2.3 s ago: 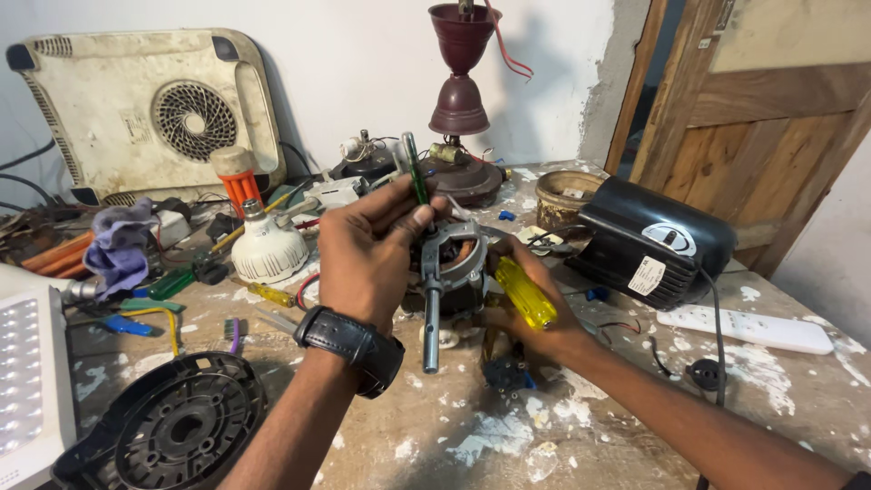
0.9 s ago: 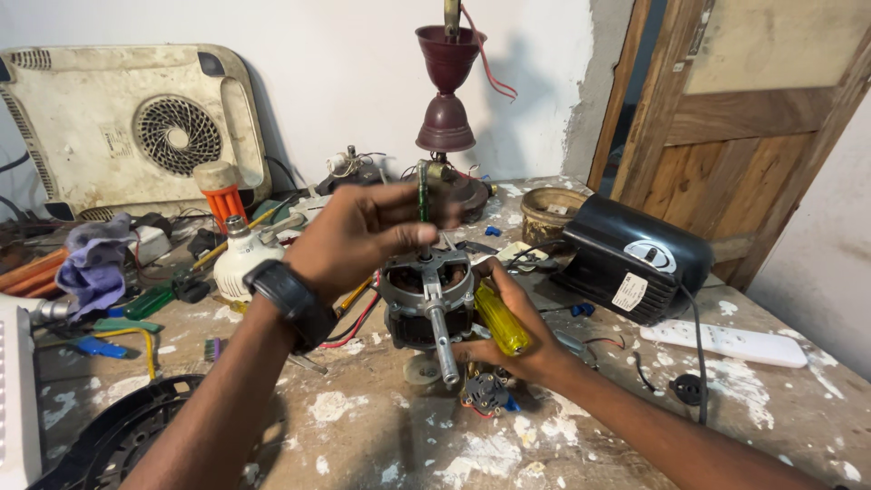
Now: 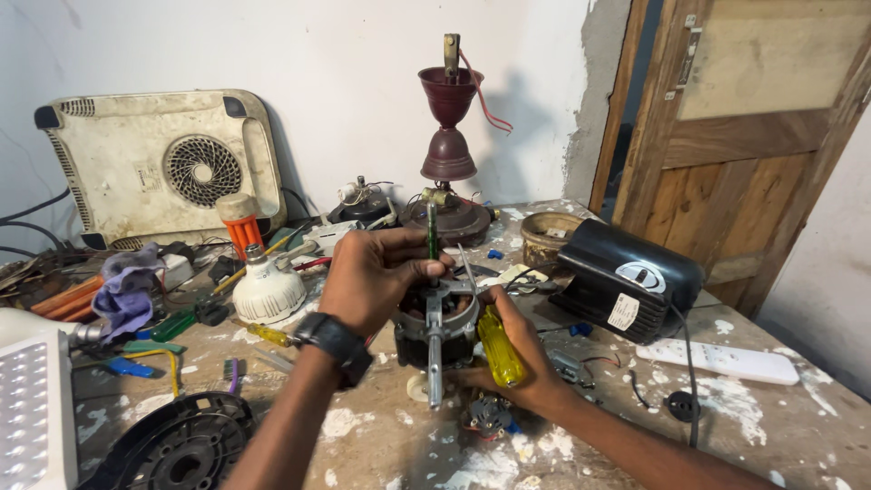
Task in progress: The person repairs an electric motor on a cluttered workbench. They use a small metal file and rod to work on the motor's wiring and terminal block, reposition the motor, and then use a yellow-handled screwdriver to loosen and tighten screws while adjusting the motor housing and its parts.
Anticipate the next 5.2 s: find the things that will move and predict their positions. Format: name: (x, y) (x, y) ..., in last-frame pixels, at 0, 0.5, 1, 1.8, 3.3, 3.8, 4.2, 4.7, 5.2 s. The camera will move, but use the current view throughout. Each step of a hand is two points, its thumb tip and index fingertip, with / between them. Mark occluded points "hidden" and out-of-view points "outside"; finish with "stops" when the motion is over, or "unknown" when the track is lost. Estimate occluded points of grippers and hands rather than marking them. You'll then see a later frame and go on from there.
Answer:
electric fan motor: (437, 327) (441, 325) (444, 327) (423, 330) (432, 331) (439, 326) (438, 325) (421, 320) (413, 327)
small green-handled screwdriver: (433, 240) (421, 237) (421, 232) (424, 254) (433, 242) (421, 236) (413, 243) (392, 236) (351, 270)
left hand: (437, 264)/(440, 234) (434, 229)/(434, 239) (438, 224)/(434, 236) (414, 247)/(445, 238) (441, 263)/(450, 244) (426, 253)/(419, 217) (450, 281)/(420, 231) (387, 336)/(368, 323) (367, 346)/(382, 344)
right hand: (441, 377)/(467, 300) (437, 368)/(477, 290) (428, 379)/(469, 310) (433, 389)/(455, 297) (438, 385)/(461, 301) (437, 383)/(464, 300) (427, 381)/(459, 305) (438, 364)/(470, 318) (450, 335)/(472, 311)

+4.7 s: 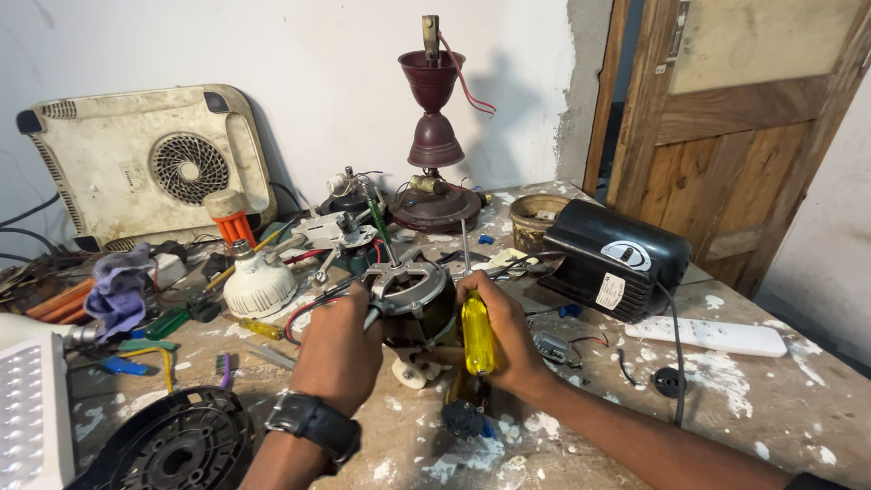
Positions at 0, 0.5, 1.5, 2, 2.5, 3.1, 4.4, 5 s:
electric fan motor: (414, 308) (407, 316) (422, 319) (412, 324) (409, 336) stops
large yellow-handled screwdriver: (475, 321) (490, 305) (487, 305) (467, 315) (565, 286) (536, 324) (533, 323) (513, 360)
small green-handled screwdriver: (381, 226) (342, 262) (367, 278) hidden hidden hidden hidden hidden
left hand: (381, 325)/(362, 313) (362, 336)/(378, 334) (376, 330)/(366, 331) (437, 374)/(375, 273) (417, 381)/(373, 272) (418, 380)/(407, 291) (411, 380)/(409, 314) (410, 361)/(405, 306)
right hand: (431, 350)/(462, 304) (442, 321)/(463, 297) (457, 301)/(460, 292) (442, 315)/(451, 278) (517, 258)/(513, 280) (488, 298)/(493, 309) (484, 302)/(469, 298) (468, 324)/(453, 327)

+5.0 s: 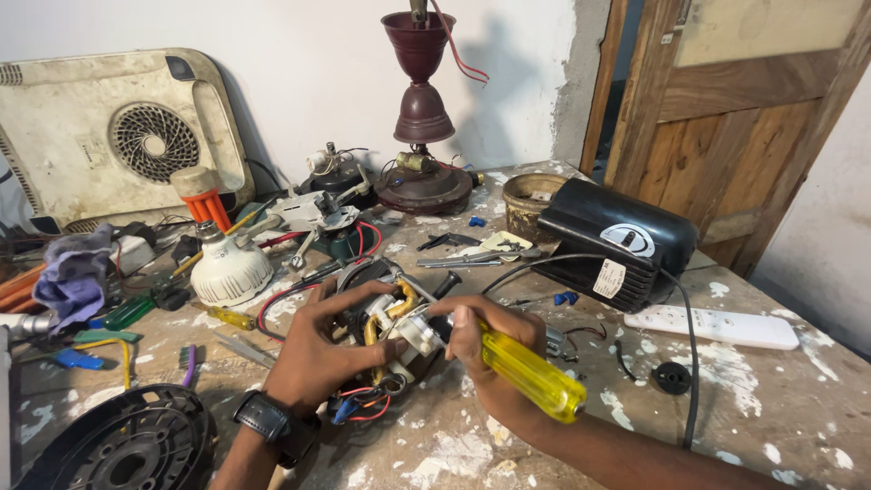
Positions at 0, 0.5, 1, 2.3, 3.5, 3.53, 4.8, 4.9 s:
electric fan motor: (392, 324) (390, 319) (398, 319) (416, 329) (411, 318) stops
large yellow-handled screwdriver: (504, 353) (520, 320) (526, 300) (531, 289) (529, 321) (529, 320) (520, 313) (523, 315)
left hand: (395, 352)/(390, 293) (394, 352)/(387, 284) (402, 346)/(399, 295) (416, 281)/(442, 266) (376, 246)/(382, 247) (375, 247)/(381, 251) (364, 248)/(380, 254) (365, 250)/(380, 256)
right hand: (455, 314)/(440, 316) (463, 296)/(456, 306) (467, 297)/(484, 286) (587, 265)/(509, 268) (530, 339)/(529, 310) (530, 339)/(528, 310) (539, 332)/(520, 292) (524, 348)/(532, 307)

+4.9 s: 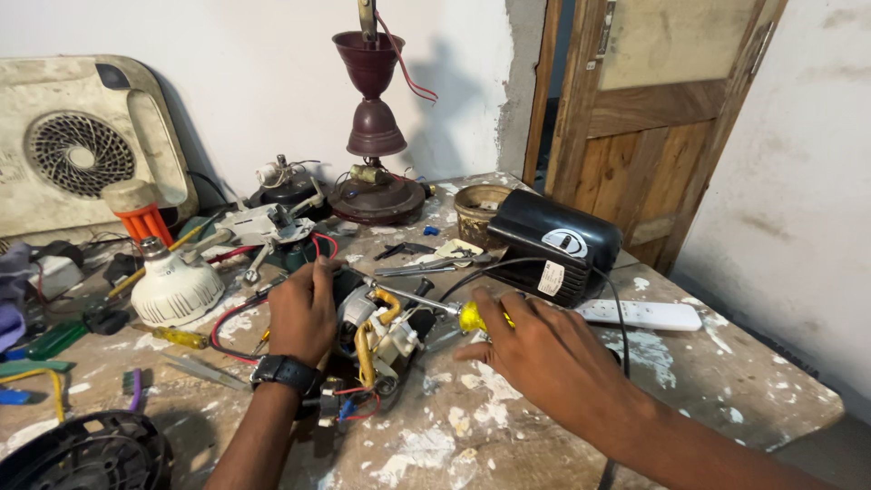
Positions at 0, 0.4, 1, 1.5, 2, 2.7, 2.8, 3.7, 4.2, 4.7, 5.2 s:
electric fan motor: (370, 327) (372, 323) (368, 320) (382, 331) (389, 331) (374, 325) stops
large yellow-handled screwdriver: (479, 317) (466, 314) (462, 313) (474, 309) (473, 328) (486, 305) (488, 313) (470, 317) (503, 310) (492, 315) (490, 316)
left hand: (322, 262)/(337, 267) (323, 258)/(338, 265) (322, 258)/(335, 265) (376, 272)/(379, 256) (380, 284)/(398, 272) (339, 261)/(340, 263) (336, 263)/(337, 265) (340, 267)/(337, 263) stops
right hand: (481, 349)/(487, 309) (479, 341)/(479, 305) (464, 335)/(480, 311) (504, 333)/(470, 313) (487, 349)/(475, 322) (510, 346)/(475, 295) (506, 352)/(489, 290) (488, 345)/(471, 302) (511, 328)/(517, 298) (494, 332)/(500, 303) (495, 338)/(500, 304)

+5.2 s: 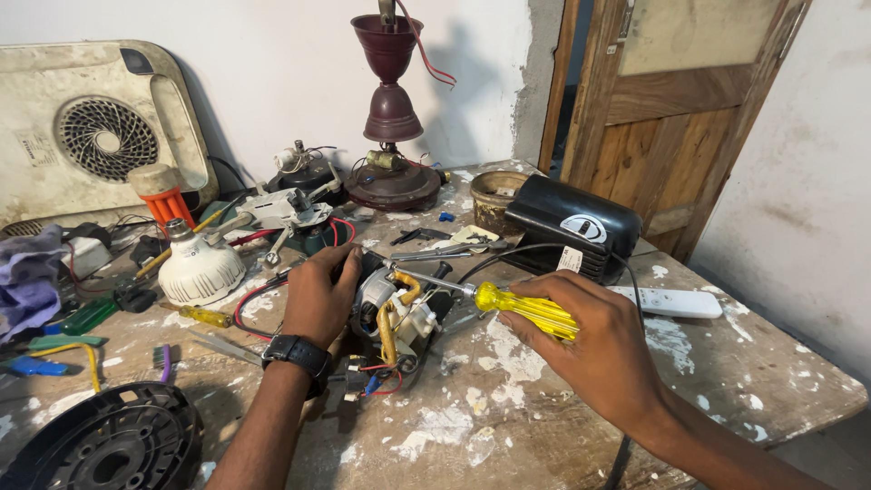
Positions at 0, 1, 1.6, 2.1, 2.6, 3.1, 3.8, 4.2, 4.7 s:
large yellow-handled screwdriver: (506, 301) (500, 304) (495, 305) (490, 300) (488, 291) (490, 287) (492, 294) (502, 292) (479, 309)
left hand: (357, 253)/(355, 247) (353, 254)/(353, 248) (352, 253)/(351, 247) (348, 252)/(346, 246) (353, 250)/(352, 244) (352, 249)/(351, 244) (333, 245)/(345, 247) (301, 243)/(330, 249) (300, 246)/(329, 249)
right hand: (510, 323)/(517, 289) (505, 307)/(509, 292) (510, 331)/(514, 307) (494, 322)/(502, 295) (488, 304)/(494, 279) (506, 295)/(487, 281) (501, 315)/(501, 280) (513, 307)/(489, 285) (453, 311)/(452, 290)

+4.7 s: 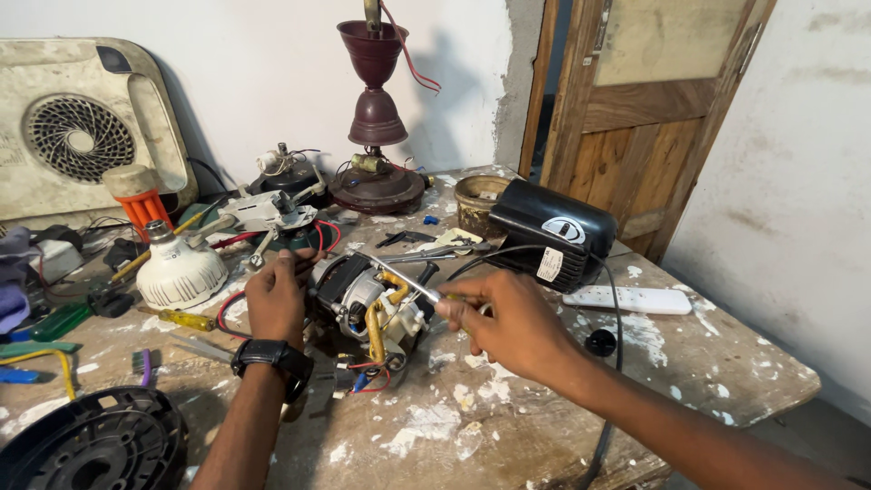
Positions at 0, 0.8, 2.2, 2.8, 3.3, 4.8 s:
electric fan motor: (367, 301) (382, 318) stops
large yellow-handled screwdriver: (465, 310) (466, 284) (506, 292) (504, 293) (508, 292) (492, 289)
left hand: (284, 250)/(313, 253) (387, 297)/(387, 275) (375, 309)/(379, 286) stops
right hand: (440, 312)/(438, 291) (469, 319)/(457, 267) (513, 306)/(502, 282) (512, 306)/(501, 281) (515, 306)/(505, 281) (501, 309)/(484, 292)

